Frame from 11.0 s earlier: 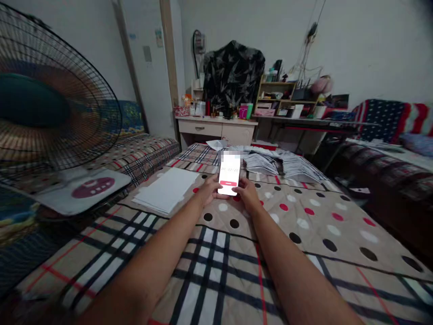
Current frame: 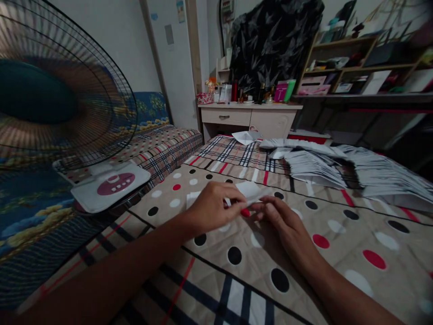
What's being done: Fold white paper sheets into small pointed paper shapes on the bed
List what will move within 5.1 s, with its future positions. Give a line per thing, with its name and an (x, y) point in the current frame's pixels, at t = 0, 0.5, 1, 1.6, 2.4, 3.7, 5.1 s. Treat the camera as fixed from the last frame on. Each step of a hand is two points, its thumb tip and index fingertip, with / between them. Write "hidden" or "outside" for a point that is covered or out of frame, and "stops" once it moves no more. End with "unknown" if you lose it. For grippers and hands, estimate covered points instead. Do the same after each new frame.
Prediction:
stack of white paper: (233, 193) (248, 211) (254, 206) (207, 193) (206, 182) stops
white paper sheet with print on one side: hidden hidden hidden (256, 196) (269, 254) (263, 210) (280, 225)
left hand: (239, 202)/(241, 207) (243, 211)/(243, 190) (218, 180)/(220, 185) (206, 177)/(207, 183) (229, 219)/(249, 225) (243, 224)/(252, 216) (264, 227)/(260, 223)
right hand: (264, 205)/(255, 205) (270, 204)/(273, 203) (285, 196)/(283, 192) (293, 196)/(296, 195) (281, 201)/(280, 204) (295, 222)/(269, 203) (312, 241)/(304, 236)

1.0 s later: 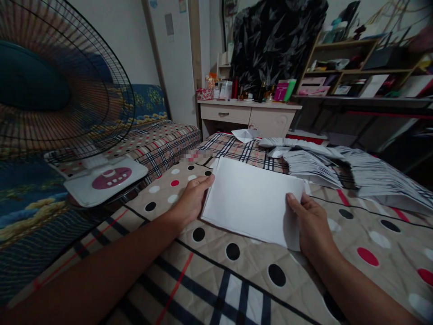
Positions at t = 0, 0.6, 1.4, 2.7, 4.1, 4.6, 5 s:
stack of white paper: (254, 202) (207, 189) (205, 178) stops
white paper sheet with print on one side: hidden (256, 193) (268, 249) (262, 207) (279, 222) (276, 206) (280, 198)
left hand: (218, 176)/(221, 181) (207, 173)/(207, 179) (228, 215)/(249, 221) (242, 220)/(251, 212) (263, 223)/(259, 220) (258, 198)/(254, 199) (263, 194)/(257, 191)
right hand: (285, 193)/(283, 190) (293, 194)/(295, 193) (281, 198)/(279, 201) (293, 219)/(269, 201) (310, 237)/(303, 233) (298, 215)/(302, 214) (307, 213)/(310, 215)

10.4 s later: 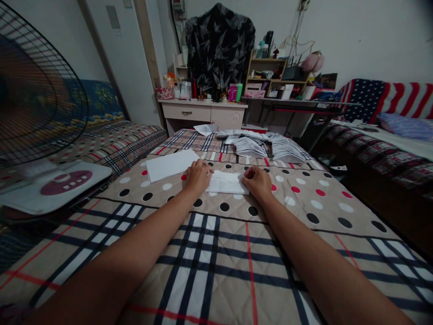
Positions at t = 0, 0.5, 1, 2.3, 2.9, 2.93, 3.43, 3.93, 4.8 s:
white paper sheet with print on one side: (227, 183) (229, 183) (234, 182) (232, 182) (225, 183) (224, 183) (226, 168) (228, 176) (228, 167)
left hand: (210, 175)/(214, 175) (218, 190)/(218, 178) (218, 186)/(219, 172) (239, 190)/(233, 172) (217, 175)/(216, 166) (216, 174)/(215, 166) (212, 168)/(216, 165) (222, 180)/(224, 170) (223, 175)/(221, 181)
right hand: (245, 179)/(246, 177) (240, 168)/(241, 166) (197, 171)/(208, 163) (242, 189)/(242, 176) (239, 186)/(244, 172) (238, 186)/(243, 172) (238, 177)/(231, 172) (238, 180)/(232, 175) (237, 176)/(234, 176)

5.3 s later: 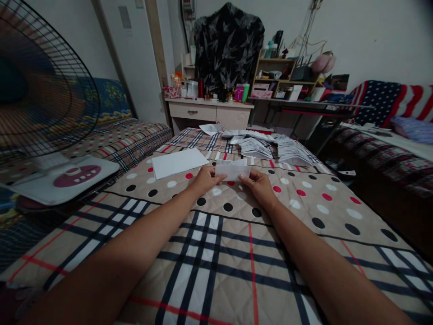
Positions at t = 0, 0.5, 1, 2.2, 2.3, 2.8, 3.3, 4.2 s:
white paper sheet with print on one side: (231, 170) (230, 168) (233, 173) (233, 177) (233, 177) (234, 177) (233, 178) (231, 185)
left hand: (228, 176)/(227, 177) (228, 171)/(225, 173) (230, 179)/(225, 181) (226, 170)/(222, 170) (226, 170)/(222, 169) (226, 170)/(221, 170) (225, 170)/(220, 170) (221, 179)/(225, 176)
right hand: (240, 176)/(237, 175) (238, 178)/(241, 179) (241, 175)/(241, 179) (245, 172)/(251, 177) (245, 172)/(251, 176) (247, 172)/(253, 175) (246, 173)/(253, 176) (244, 182)/(245, 180)

